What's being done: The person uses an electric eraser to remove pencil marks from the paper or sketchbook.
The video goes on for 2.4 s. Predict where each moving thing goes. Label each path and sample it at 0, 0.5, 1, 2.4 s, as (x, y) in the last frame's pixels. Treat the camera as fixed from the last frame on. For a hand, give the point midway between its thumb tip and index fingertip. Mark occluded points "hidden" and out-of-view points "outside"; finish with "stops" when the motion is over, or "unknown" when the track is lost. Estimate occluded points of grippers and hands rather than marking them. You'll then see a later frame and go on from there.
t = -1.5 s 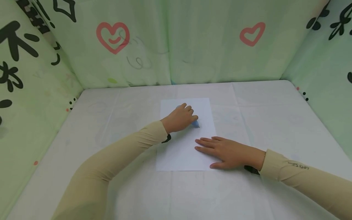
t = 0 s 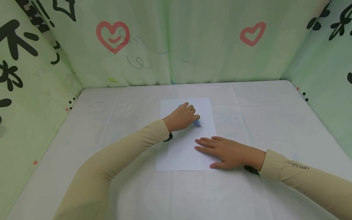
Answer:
blue electric eraser: (197, 122) (197, 122) (195, 119) (143, 117)
left hand: (198, 118) (198, 118) (195, 116) (148, 117)

